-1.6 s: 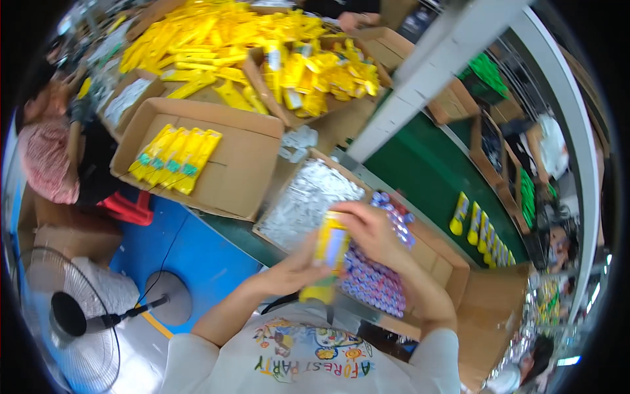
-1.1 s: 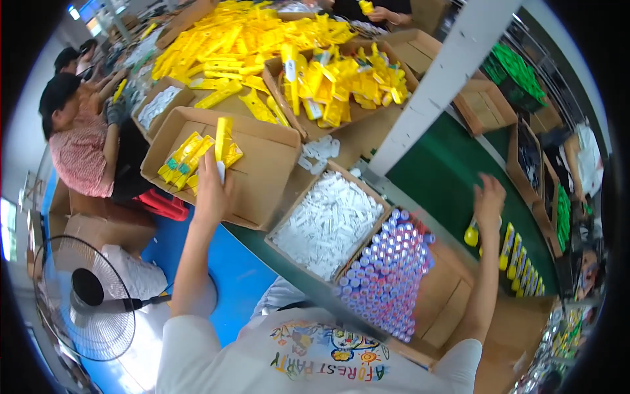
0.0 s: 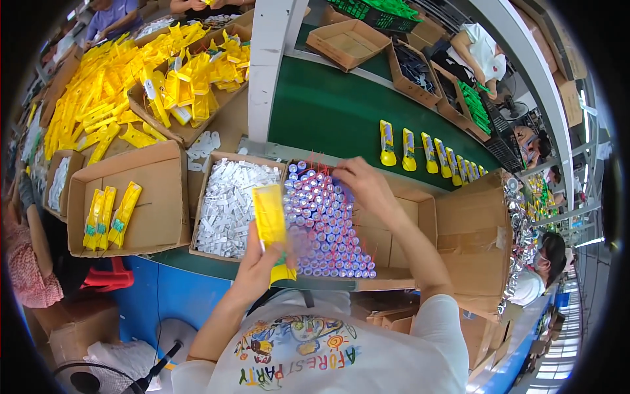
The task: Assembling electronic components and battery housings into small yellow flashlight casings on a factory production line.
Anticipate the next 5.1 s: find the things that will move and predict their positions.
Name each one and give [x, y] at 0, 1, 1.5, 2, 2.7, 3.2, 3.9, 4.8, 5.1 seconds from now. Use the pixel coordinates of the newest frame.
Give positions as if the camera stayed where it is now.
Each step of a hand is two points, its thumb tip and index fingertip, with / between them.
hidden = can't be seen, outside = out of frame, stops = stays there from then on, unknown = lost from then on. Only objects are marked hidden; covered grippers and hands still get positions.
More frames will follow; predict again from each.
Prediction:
yellow flashlight casing: [274, 232] [222, 243] [217, 252] [227, 250] [361, 125] [375, 142] stops
yellow flashlight casing: [124, 214] [124, 214] [124, 214] [124, 214] [124, 214] [213, 217] [259, 227] [285, 238] [239, 243]
purple cylindrical battery: hidden [215, 229] [208, 237] [220, 235] [369, 111] [373, 135] stops
purple cylindrical battery: hidden hidden hidden hidden hidden hidden hidden [289, 243] [230, 232]
left hand: [278, 245]/[274, 217] [237, 251]/[238, 229] [221, 247]/[225, 230] [236, 243]/[235, 228] [161, 214]/[153, 197] [212, 210]/[219, 203] [269, 242]/[262, 213] [291, 257]/[278, 217] [255, 253]/[240, 219]
right hand: [344, 183]/[339, 175] [248, 210]/[237, 202] [240, 200]/[233, 194] [228, 197]/[227, 188] [371, 101]/[365, 98] [273, 204]/[254, 196] [314, 221]/[319, 216] [294, 242]/[297, 232] [256, 220]/[257, 214]

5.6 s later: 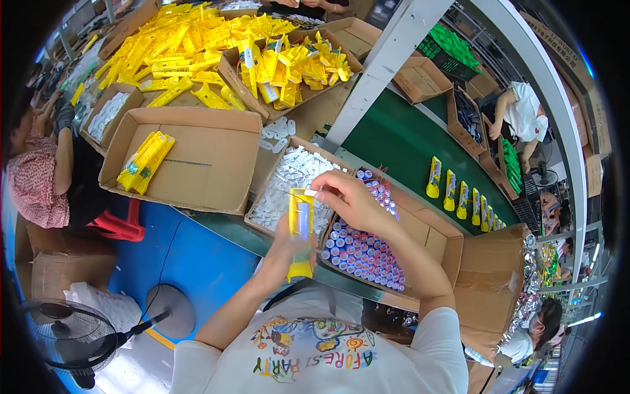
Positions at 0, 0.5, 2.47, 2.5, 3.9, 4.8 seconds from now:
yellow flashlight casing: [300, 234] [373, 188] [446, 178] stops
yellow flashlight casing: hidden hidden [327, 240] [327, 239] [340, 246] [280, 239]
purple cylindrical battery: [303, 219] [382, 176] [441, 169] stops
purple cylindrical battery: hidden hidden hidden hidden [350, 245] [278, 223]
left hand: [304, 240]/[301, 210] [240, 194]/[244, 180] [336, 247]/[332, 215] [339, 247]/[334, 215] [351, 264]/[351, 221] [292, 235]/[281, 216]
right hand: [319, 196]/[318, 189] [390, 156]/[386, 151] [343, 258]/[350, 259] [341, 261]/[349, 262] [355, 258]/[361, 247] [309, 209]/[307, 203]

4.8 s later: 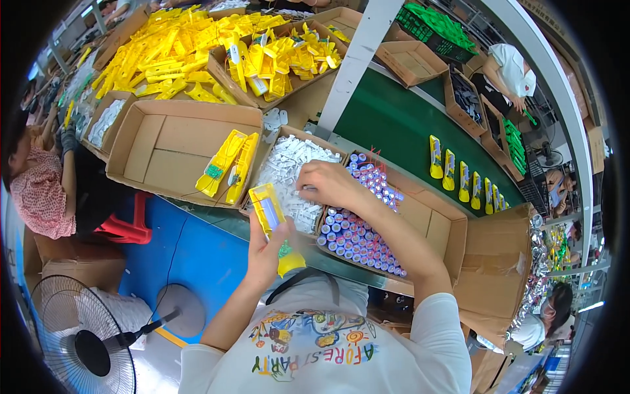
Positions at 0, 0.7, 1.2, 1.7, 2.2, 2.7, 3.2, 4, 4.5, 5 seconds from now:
yellow flashlight casing: [276, 230] [299, 237] [350, 222] [433, 154] stops
yellow flashlight casing: [222, 163] [222, 163] [222, 163] [240, 177] [318, 210] [334, 216] [341, 230] [270, 219] [291, 231] [299, 229]
purple cylindrical battery: [270, 213] [300, 221] [356, 210] [397, 179] [433, 151] stops
purple cylindrical battery: hidden hidden hidden hidden [403, 192] [395, 195] [356, 213] [264, 203] [290, 213] [303, 218]
left hand: [284, 225]/[273, 207] [308, 231]/[303, 210] [321, 220]/[323, 204] [249, 174]/[251, 164] [321, 223]/[322, 195] [339, 228]/[340, 204] [350, 241]/[349, 209] [272, 222]/[271, 203] [297, 227]/[293, 207] [307, 232]/[298, 203]
right hand: [302, 198]/[300, 193] [302, 191]/[309, 189] [366, 170]/[362, 163] [385, 140]/[381, 121] [326, 225]/[329, 219] [392, 203]/[391, 194] [371, 238]/[368, 223] [317, 190]/[318, 185] [314, 194]/[313, 185] [314, 198]/[320, 192]

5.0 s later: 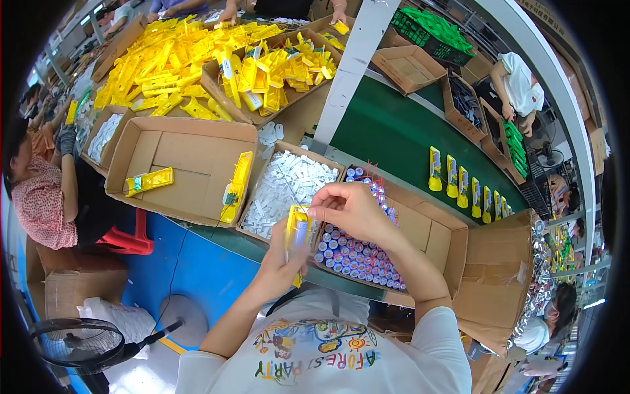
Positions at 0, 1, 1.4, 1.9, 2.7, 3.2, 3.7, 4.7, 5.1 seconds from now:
yellow flashlight casing: [297, 244] [438, 171] stops
yellow flashlight casing: [236, 187] [282, 204] [313, 227] [333, 234] [276, 224] [287, 242] [305, 236] [430, 165] [430, 165]
yellow flashlight casing: [150, 181] [150, 181] [150, 181] [150, 181] [150, 181] [150, 181] [150, 181] [321, 227] [324, 227]
purple cylindrical battery: [300, 233] [431, 160] [431, 160] [431, 160] [431, 160] [431, 160] [431, 160] hidden hidden
purple cylindrical battery: hidden hidden hidden hidden [270, 213] [287, 225] [308, 225] [432, 159] [432, 159]
left hand: [305, 248]/[295, 219] [286, 205]/[283, 189] [315, 233]/[313, 204] [333, 251]/[336, 218] [287, 229]/[278, 213] [292, 241]/[287, 225] [308, 247]/[305, 218] [334, 236]/[338, 213] [342, 252]/[331, 212]
right hand: [310, 215]/[316, 209] [315, 223]/[298, 206] [321, 237]/[323, 232] [390, 232]/[389, 225] [301, 212]/[307, 207] [307, 205]/[304, 199] [314, 198]/[319, 192] [353, 256]/[343, 250] [336, 244]/[343, 237]

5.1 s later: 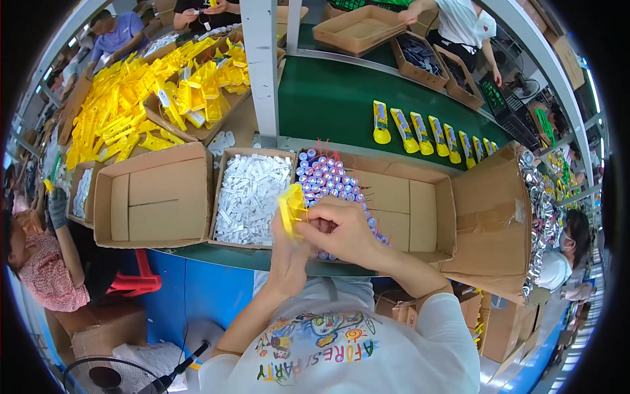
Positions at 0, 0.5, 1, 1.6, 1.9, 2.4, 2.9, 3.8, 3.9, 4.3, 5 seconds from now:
yellow flashlight casing: [293, 217] [302, 219] [292, 228] [334, 250] [331, 245] [266, 239] [251, 243] [268, 241] [269, 241] [280, 234] [374, 125]
yellow flashlight casing: hidden [122, 203] [122, 203] [122, 203] [122, 203] [122, 203] [122, 203] [122, 203] [122, 203] [122, 203] [146, 192]
purple cylindrical battery: hidden hidden hidden hidden [361, 195] [266, 226] [252, 226] [279, 222] [279, 225] [291, 227] [343, 161]
left hand: [307, 238]/[288, 201] [304, 236]/[301, 209] [308, 241]/[300, 212] [345, 257]/[340, 228] [342, 254]/[337, 221] [273, 250]/[266, 216] [256, 246]/[250, 225] [275, 237]/[272, 222] [277, 239]/[273, 224] [289, 239]/[287, 217] [157, 207]/[158, 197]
right hand: [301, 231]/[307, 222] [310, 224]/[316, 220] [362, 223]/[361, 215] [368, 223]/[361, 210] [370, 220]/[369, 204] [296, 233]/[276, 216] [279, 187]/[279, 184] [277, 202]/[279, 192] [275, 206]/[280, 195] [281, 199]/[282, 184] [358, 110]/[351, 103]

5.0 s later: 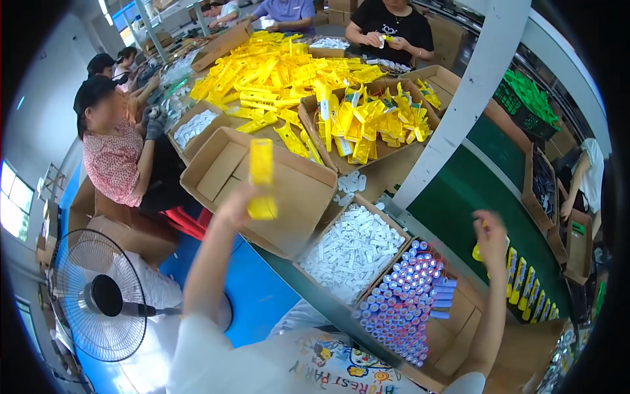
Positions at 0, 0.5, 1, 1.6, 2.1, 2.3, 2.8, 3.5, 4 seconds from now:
yellow flashlight casing: [262, 179] [363, 289] [381, 304] [386, 326] [379, 313] [369, 300] [341, 287] [340, 280] [353, 290]
purple cylindrical battery: [442, 266] [495, 243] stops
purple cylindrical battery: hidden hidden hidden [425, 299] [393, 297] [381, 286] [348, 278] [343, 265] [360, 278]
small white plastic piece: hidden hidden hidden hidden hidden hidden hidden [376, 246] [367, 258]
left hand: [263, 198]/[268, 188] [361, 302]/[370, 275] [374, 313]/[384, 289] [382, 335]/[398, 312] [380, 324]/[392, 297] [368, 314]/[379, 285] [341, 303]/[353, 273] [343, 283]/[347, 263] [359, 293]/[364, 274]
right hand: [477, 225]/[475, 215] [377, 308]/[375, 302] [423, 309]/[427, 302] [434, 325]/[447, 318] [395, 333]/[401, 315] [384, 330]/[383, 309] [352, 308]/[342, 291] [380, 254]/[380, 244] [372, 264]/[388, 274]

